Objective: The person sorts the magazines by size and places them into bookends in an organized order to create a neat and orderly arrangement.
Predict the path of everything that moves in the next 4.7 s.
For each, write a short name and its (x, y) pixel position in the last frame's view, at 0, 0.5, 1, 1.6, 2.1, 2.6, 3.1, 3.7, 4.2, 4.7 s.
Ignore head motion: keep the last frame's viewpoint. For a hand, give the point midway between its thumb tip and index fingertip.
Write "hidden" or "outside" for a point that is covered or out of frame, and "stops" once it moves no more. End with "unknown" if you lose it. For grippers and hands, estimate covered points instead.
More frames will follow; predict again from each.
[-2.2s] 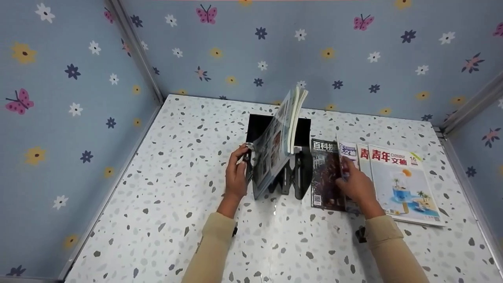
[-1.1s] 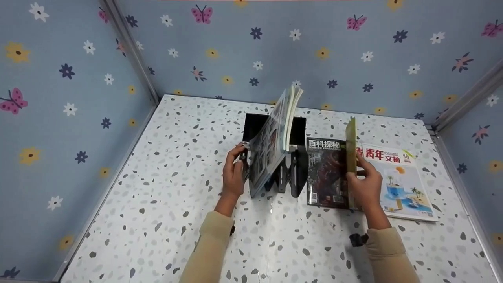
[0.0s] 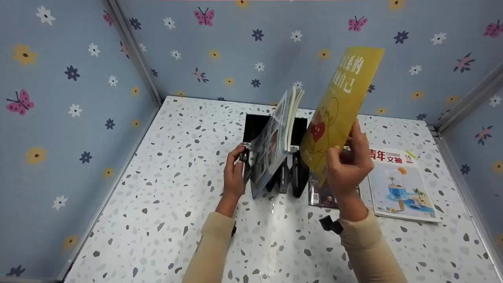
magazine with yellow back cover: (336, 112) (308, 118) (301, 131) (295, 142) (293, 149) (292, 154) (289, 156) (287, 154) (279, 166) (289, 157)
right hand: (340, 131) (307, 137) (296, 146) (289, 156) (286, 161) (290, 159) (284, 157) (282, 152) (276, 159) (281, 157)

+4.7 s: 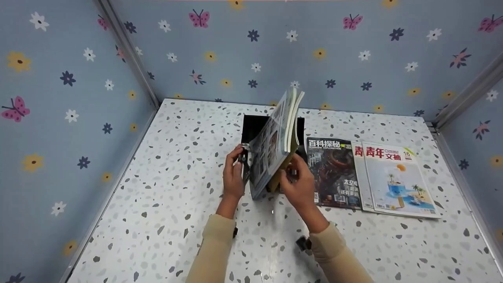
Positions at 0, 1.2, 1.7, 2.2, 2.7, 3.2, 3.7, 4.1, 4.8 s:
right hand: (279, 157) (304, 163) (308, 176) (308, 182) (306, 187) (304, 189) (304, 186) (304, 183) (311, 173)

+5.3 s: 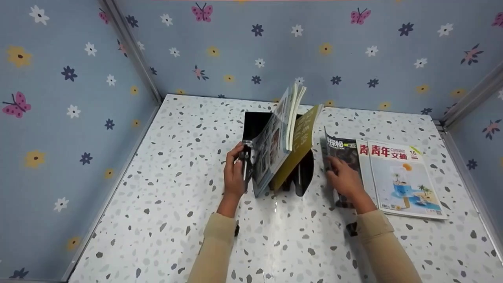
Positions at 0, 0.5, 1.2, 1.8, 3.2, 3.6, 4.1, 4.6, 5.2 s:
dark magazine with green and purple back cover: (341, 170) (340, 169) (342, 166) (347, 161) (336, 111) (320, 108) (304, 124) (299, 132) (298, 140)
right hand: (321, 161) (321, 157) (329, 154) (340, 152) (339, 146) (325, 145) (306, 146) (294, 151) (286, 161)

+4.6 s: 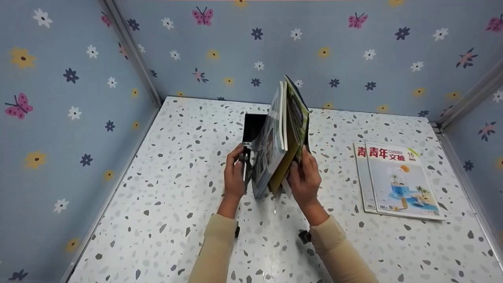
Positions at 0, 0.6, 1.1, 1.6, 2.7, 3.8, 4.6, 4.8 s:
dark magazine with green and purple back cover: (298, 134) (297, 141) (300, 147) (299, 147) (302, 158) (285, 184) stops
right hand: (293, 152) (285, 162) (289, 164) (289, 159) (291, 166) (329, 173) (367, 177) (370, 183)

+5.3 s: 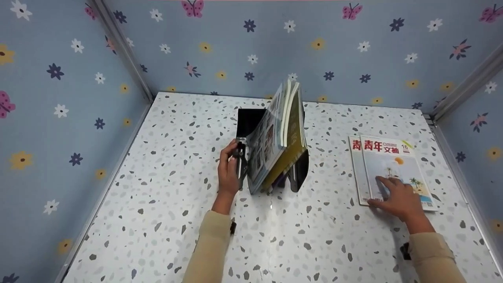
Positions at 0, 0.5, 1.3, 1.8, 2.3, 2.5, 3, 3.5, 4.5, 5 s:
white magazine with red title and brown back cover: (397, 171) (397, 172) (395, 171) (395, 170) (394, 167) (394, 166) (393, 166) (391, 162) (369, 140) (354, 120)
right hand: (366, 186) (365, 183) (366, 178) (367, 172) (369, 166) (370, 163) (375, 161) (381, 158) (370, 140) (359, 134)

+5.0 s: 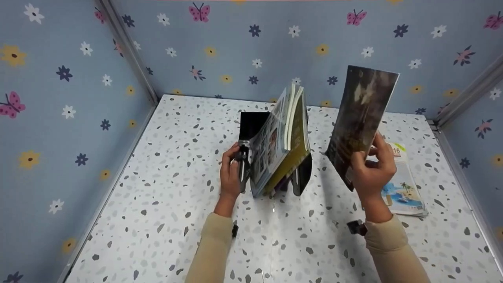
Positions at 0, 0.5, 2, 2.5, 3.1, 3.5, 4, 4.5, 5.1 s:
white magazine with red title and brown back cover: (358, 124) (345, 104) (318, 134) (318, 137) (317, 146) (316, 148) (315, 149) (318, 142) (318, 142)
right hand: (363, 138) (348, 134) (315, 153) (313, 157) (314, 160) (316, 154) (320, 145) (323, 142) (320, 149)

